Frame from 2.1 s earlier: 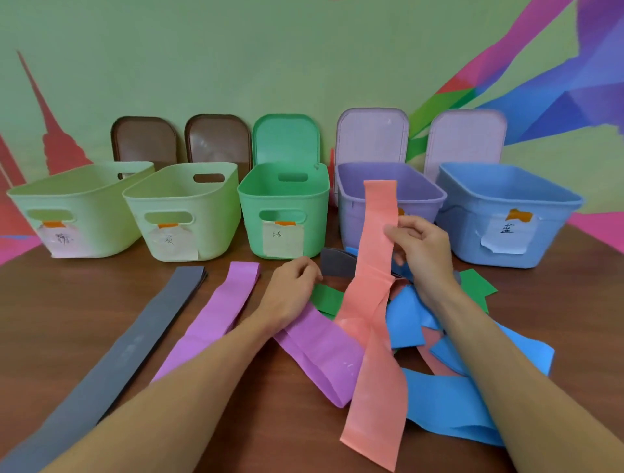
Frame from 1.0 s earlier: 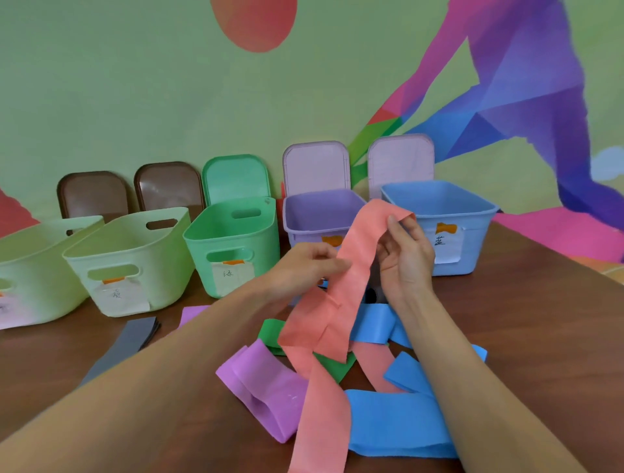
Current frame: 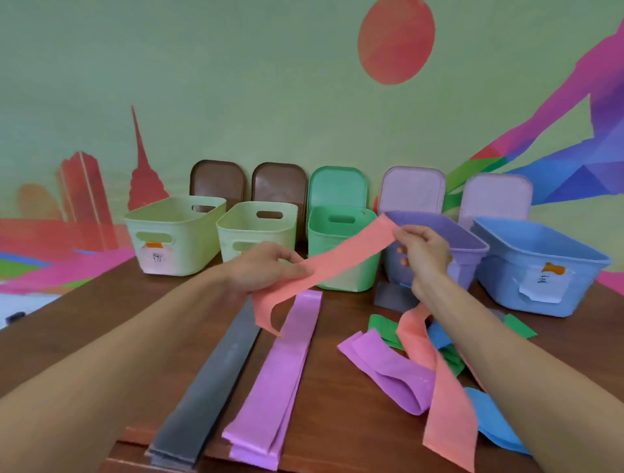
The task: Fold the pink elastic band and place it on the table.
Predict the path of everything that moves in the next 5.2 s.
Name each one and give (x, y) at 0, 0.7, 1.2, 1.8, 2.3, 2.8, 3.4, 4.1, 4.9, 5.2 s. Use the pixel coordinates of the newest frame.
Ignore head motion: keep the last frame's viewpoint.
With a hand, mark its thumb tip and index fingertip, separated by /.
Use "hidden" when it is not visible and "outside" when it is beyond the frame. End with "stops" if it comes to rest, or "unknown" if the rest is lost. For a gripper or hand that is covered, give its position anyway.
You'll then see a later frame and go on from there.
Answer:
pink elastic band: (325, 266) (169, 337) (177, 355) (175, 361) (178, 355) stops
pink elastic band: (441, 382) (441, 382) (441, 382) (441, 382) (441, 382) (446, 391) (451, 371) (424, 316) (327, 286) (266, 284)
left hand: (314, 268)/(310, 274) (153, 355)/(169, 344) (154, 377)/(171, 355) (164, 382)/(169, 358) (291, 324)/(300, 325) (384, 333)/(390, 327) (383, 315)/(395, 326) (404, 267)/(406, 278) (328, 236)/(334, 244) (283, 237)/(285, 240)
right hand: (396, 231)/(399, 228) (228, 277)/(230, 276) (227, 289)/(232, 286) (228, 287)/(233, 286) (350, 292)/(350, 293) (400, 318)/(419, 330) (419, 313)/(423, 318) (444, 258)/(430, 269) (347, 296)/(333, 293) (294, 290)/(285, 295)

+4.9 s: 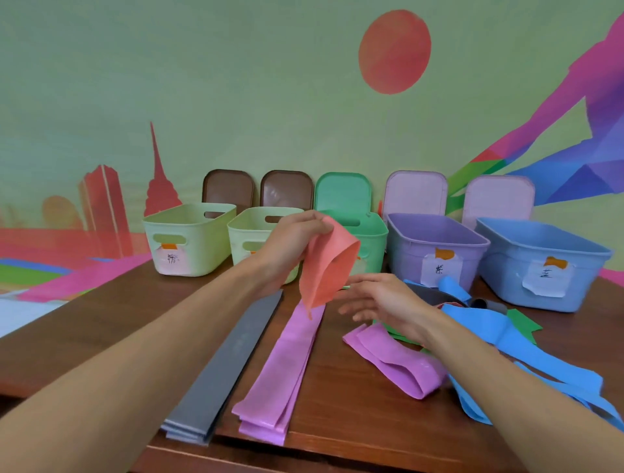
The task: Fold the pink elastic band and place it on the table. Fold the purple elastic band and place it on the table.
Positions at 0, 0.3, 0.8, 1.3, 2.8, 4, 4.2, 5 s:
pink elastic band: (327, 261) (274, 260) (188, 282) (163, 340) (204, 337) stops
purple elastic band: (397, 361) (397, 361) (397, 361) (397, 361) (397, 361) (398, 362) (395, 350) (428, 305)
left hand: (329, 226)/(335, 233) (288, 227)/(290, 230) (202, 261)/(205, 268) (179, 326)/(181, 332) (241, 333)/(252, 327) (353, 305)/(366, 298) (357, 299)/(373, 300) (425, 345)/(402, 347)
right hand: (350, 287)/(336, 285) (300, 283)/(292, 289) (267, 288)/(261, 281) (245, 271)/(240, 267) (270, 291)/(269, 294) (376, 331)/(373, 323) (390, 306)/(388, 298) (454, 268)/(453, 271)

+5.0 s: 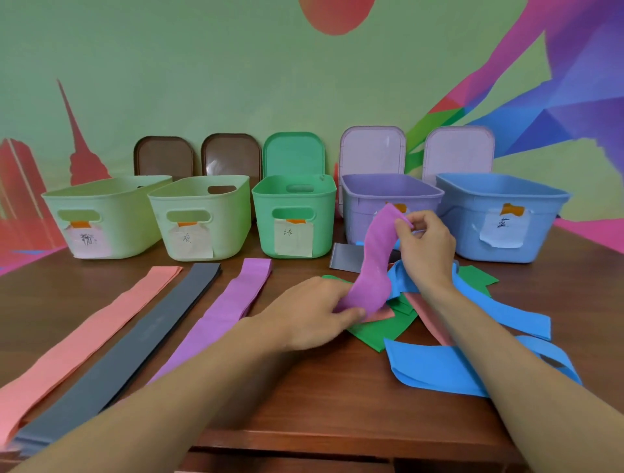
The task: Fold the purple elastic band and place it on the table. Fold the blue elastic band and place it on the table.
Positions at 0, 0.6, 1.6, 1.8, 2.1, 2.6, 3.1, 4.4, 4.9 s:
purple elastic band: (374, 265) (285, 222) (196, 313) (216, 323) (222, 330) (207, 335) stops
blue elastic band: (487, 307) (487, 307) (487, 307) (487, 307) (487, 307) (487, 307) (404, 281) (426, 278) (449, 258)
left hand: (366, 308)/(341, 314) (273, 232)/(250, 253) (182, 325)/(174, 325) (195, 341)/(198, 336) (196, 352)/(185, 342) (259, 294)/(261, 291) (362, 269)/(358, 280) (384, 279)/(385, 281) (437, 264)/(403, 272)
right hand: (403, 222)/(402, 225) (375, 167)/(379, 171) (255, 240)/(253, 233) (261, 253)/(262, 247) (264, 264)/(267, 260) (312, 239)/(309, 241) (382, 242)/(384, 256) (393, 245)/(397, 251) (405, 194)/(408, 197)

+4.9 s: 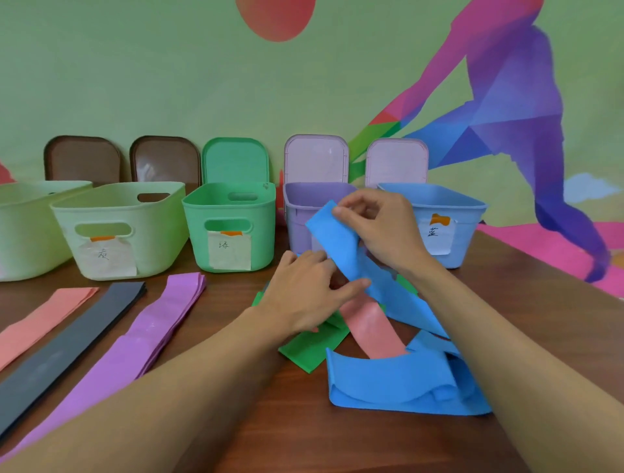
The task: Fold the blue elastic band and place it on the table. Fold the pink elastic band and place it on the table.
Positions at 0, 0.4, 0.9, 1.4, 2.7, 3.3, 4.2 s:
blue elastic band: (369, 275) (392, 241) (350, 199) (269, 230) outside outside outside
left hand: (367, 276)/(336, 285) (374, 266)/(361, 275) (314, 201)/(320, 214) (244, 263)/(237, 280) outside outside (277, 310)/(281, 305)
right hand: (335, 206)/(337, 210) (404, 167)/(408, 172) (414, 162)/(424, 169) (364, 170)/(372, 172) (17, 270)/(20, 265) (36, 274)/(39, 271) (301, 271)/(296, 273)

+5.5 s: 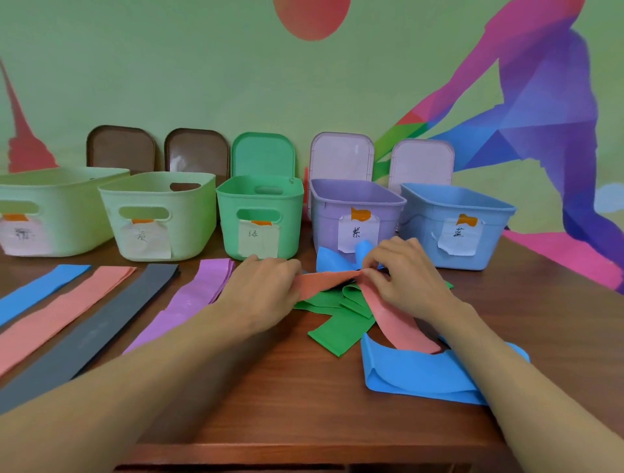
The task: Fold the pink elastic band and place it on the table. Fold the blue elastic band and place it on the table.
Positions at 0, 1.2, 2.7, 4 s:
pink elastic band: (375, 297) (280, 250) outside outside
left hand: (300, 272)/(297, 270) (285, 259)/(280, 250) outside outside
right hand: (365, 269)/(368, 272) (274, 176)/(276, 183) (156, 223)/(165, 214) (117, 264)/(139, 257)

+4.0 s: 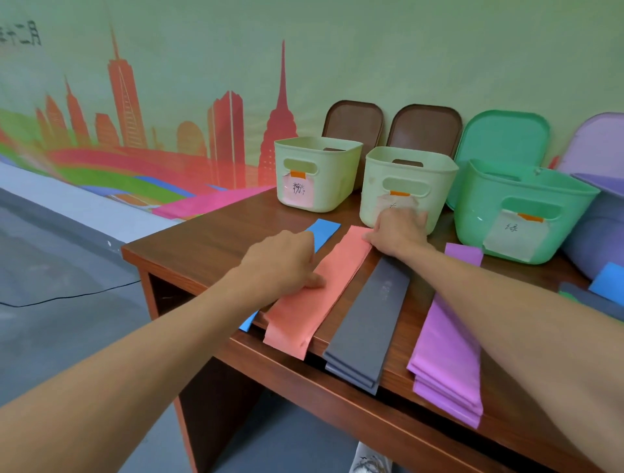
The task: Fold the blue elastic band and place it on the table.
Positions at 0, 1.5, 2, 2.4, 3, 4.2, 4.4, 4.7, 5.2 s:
blue elastic band: outside outside outside outside outside outside outside (521, 252) (321, 223)
left hand: (326, 276)/(308, 259) (619, 321)/(606, 309) outside outside outside outside outside (533, 236)/(497, 258) (302, 223)/(304, 241)
right hand: (366, 229)/(381, 227) outside outside outside outside outside outside outside (411, 176)/(420, 168)

